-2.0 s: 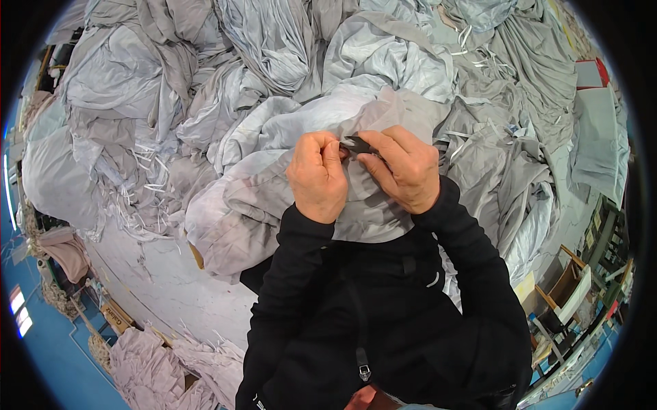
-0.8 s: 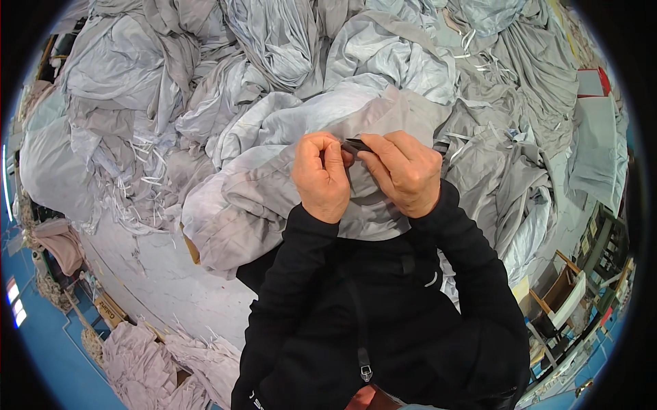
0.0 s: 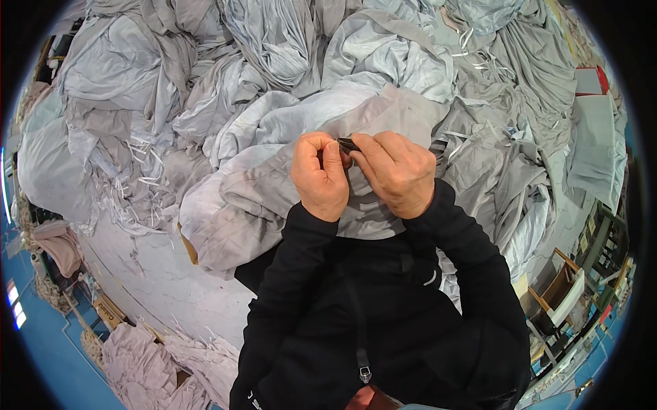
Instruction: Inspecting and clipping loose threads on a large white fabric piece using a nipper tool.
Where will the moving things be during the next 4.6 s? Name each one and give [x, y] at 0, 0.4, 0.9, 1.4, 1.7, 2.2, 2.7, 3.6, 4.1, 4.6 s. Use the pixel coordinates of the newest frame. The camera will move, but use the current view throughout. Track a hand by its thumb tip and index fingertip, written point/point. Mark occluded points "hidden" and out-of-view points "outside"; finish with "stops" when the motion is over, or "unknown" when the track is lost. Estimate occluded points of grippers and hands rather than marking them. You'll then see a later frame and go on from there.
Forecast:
black thread nippers: [352, 145] [353, 144] [351, 144] [380, 134] [381, 112] [389, 114] [388, 114] [385, 116] [383, 120] [354, 142]
large white and gray fabric piece: [313, 174] [313, 174] [313, 175] [303, 178] [299, 176] [301, 176] [302, 176] [300, 177] [298, 177] [294, 181]
left hand: [333, 141]/[331, 147] [334, 142]/[333, 148] [335, 141]/[334, 147] [161, 266]/[158, 268] [245, 217]/[228, 205] [334, 139]/[331, 135] [271, 152]/[275, 152] [315, 149]/[313, 147] [338, 141]/[326, 143] [329, 142]/[326, 147]
right hand: [362, 154]/[359, 137] [363, 152]/[361, 137] [364, 151]/[361, 135] [363, 138]/[369, 109] [355, 124]/[360, 100] [358, 123]/[367, 101] [360, 123]/[367, 103] [357, 123]/[365, 104] [359, 125]/[367, 104] [349, 154]/[340, 127]

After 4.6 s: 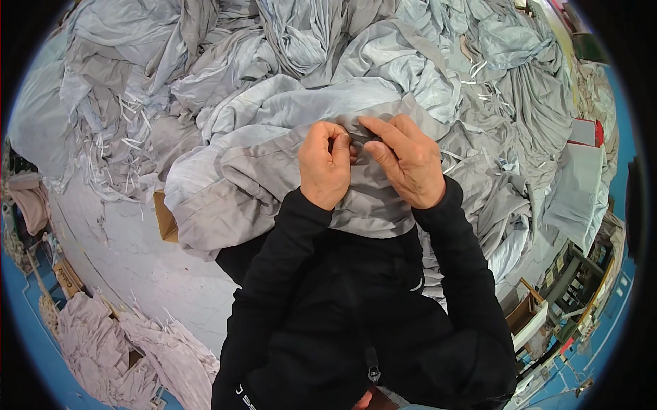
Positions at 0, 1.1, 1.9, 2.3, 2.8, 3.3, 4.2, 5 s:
black thread nippers: [378, 137] [368, 134] [408, 121] [405, 121] [411, 115] [408, 124] [410, 118] [414, 135]
large white and gray fabric piece: [306, 164] [304, 164] [308, 157] [322, 154] [326, 154] [327, 154] [333, 151] [344, 151]
left hand: [347, 133]/[343, 138] [318, 144]/[317, 146] [350, 122]/[345, 113] [296, 111]/[300, 115] [373, 145]/[366, 111] [375, 151]/[362, 109] [381, 139]/[387, 113] [384, 127]/[392, 117]
right hand: [370, 148]/[368, 120] [374, 143]/[372, 123] [393, 113]/[397, 106] [393, 115]/[395, 108] [395, 113]/[399, 107] [393, 123]/[400, 120] [394, 125]/[395, 130] [399, 130]/[403, 131]

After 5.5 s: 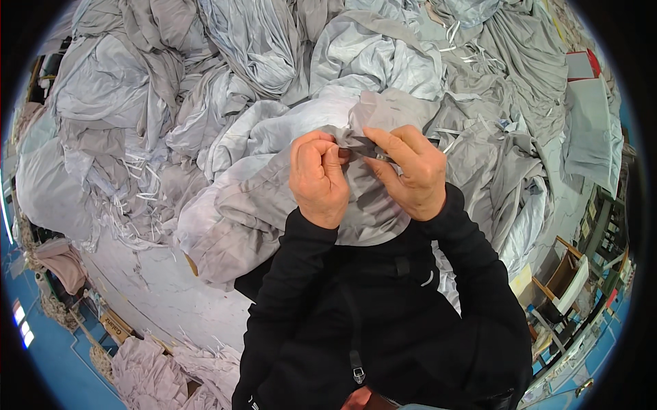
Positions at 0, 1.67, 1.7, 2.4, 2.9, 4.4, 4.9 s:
black thread nippers: [368, 150] [385, 130] [386, 129] [368, 119] [379, 112] [377, 144] [359, 140]
left hand: [336, 146]/[333, 148] [208, 236]/[215, 233] [193, 250]/[199, 247] [337, 153]/[335, 136] [344, 134]/[346, 128] [341, 136]/[341, 134] [331, 133]/[331, 138]
right hand: [375, 160]/[371, 131] [372, 140]/[376, 118] [370, 139]/[374, 119] [355, 136]/[362, 142] [363, 127]/[361, 132] [373, 154]/[378, 131] [366, 154]/[367, 131]

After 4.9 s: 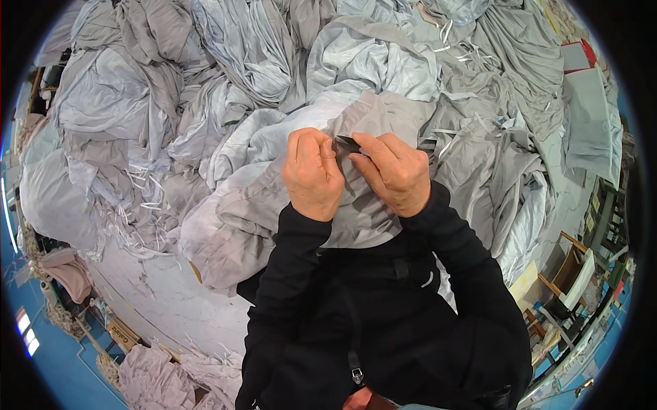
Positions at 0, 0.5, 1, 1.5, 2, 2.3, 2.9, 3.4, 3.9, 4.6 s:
black thread nippers: [351, 145] [348, 144] [355, 144] [359, 148] [363, 150] [363, 151] [368, 152] [364, 144] [392, 137] [379, 107]
large white and gray fabric piece: [308, 179] [307, 181] [304, 182] [301, 182] [298, 184] [295, 185] [294, 187] [293, 189] [294, 190] [313, 182]
left hand: [324, 139]/[324, 143] [328, 142]/[325, 143] [314, 145]/[313, 148] [329, 152]/[323, 146] [319, 147]/[319, 143] [313, 148]/[312, 146] [326, 157]/[319, 160] [325, 155]/[315, 158] [168, 270]/[160, 271] [309, 169]/[299, 169]
right hand: [359, 158]/[359, 135] [357, 154]/[356, 135] [362, 153]/[360, 136] [363, 158]/[363, 138] [361, 160]/[364, 140] [360, 162]/[364, 141] [358, 161]/[363, 141] [362, 154]/[360, 140] [372, 140]/[369, 134] [370, 129]/[371, 121]

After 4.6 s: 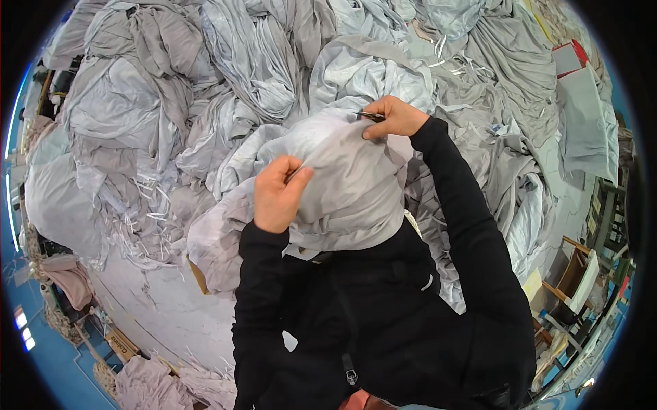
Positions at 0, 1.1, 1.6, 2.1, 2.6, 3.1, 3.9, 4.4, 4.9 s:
black thread nippers: [374, 117] [391, 142] [385, 147] [329, 178] [318, 179] [350, 156] [372, 124] stops
large white and gray fabric piece: [313, 187] [294, 203] [287, 208] [279, 214] [278, 215] [278, 217] [284, 211] stops
left hand: [310, 173]/[300, 174] [320, 185]/[300, 172] [316, 176]/[309, 176] [308, 180]/[310, 183] [307, 184]/[308, 187] [174, 283]/[159, 285] [316, 175]/[308, 169] [318, 169]/[315, 166] [311, 176]/[307, 173]
right hand: [366, 138]/[366, 131] [375, 141]/[376, 137] [369, 147]/[370, 141] [337, 183]/[322, 166] [333, 182]/[320, 172] [341, 164]/[340, 145] [360, 129]/[370, 126] stops

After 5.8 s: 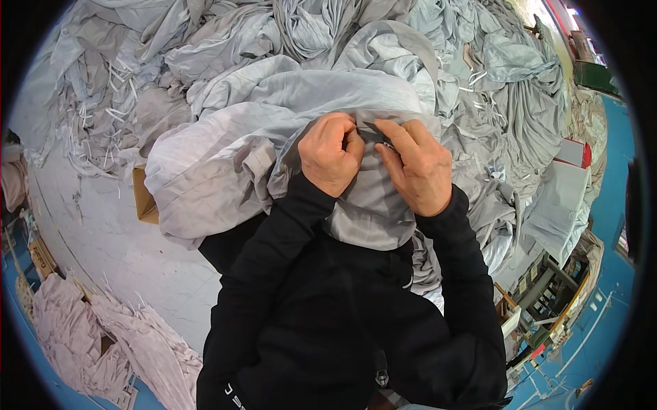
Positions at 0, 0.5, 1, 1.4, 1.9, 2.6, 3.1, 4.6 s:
black thread nippers: [380, 135] [363, 132] [361, 130] [392, 128] [446, 122] [407, 144] [346, 148] [363, 147]
left hand: [350, 131]/[351, 126] [349, 131]/[349, 123] [350, 131]/[349, 125] [262, 139]/[259, 137] [194, 160]/[166, 145] [322, 119]/[319, 131] [322, 126]/[323, 137] [327, 135]/[329, 141]
right hand: [383, 149]/[382, 123] [382, 147]/[372, 124] [382, 144]/[371, 125] [393, 138]/[397, 114] [443, 129]/[440, 118] [399, 146]/[398, 121] [352, 157]/[347, 134] [365, 155]/[362, 131]

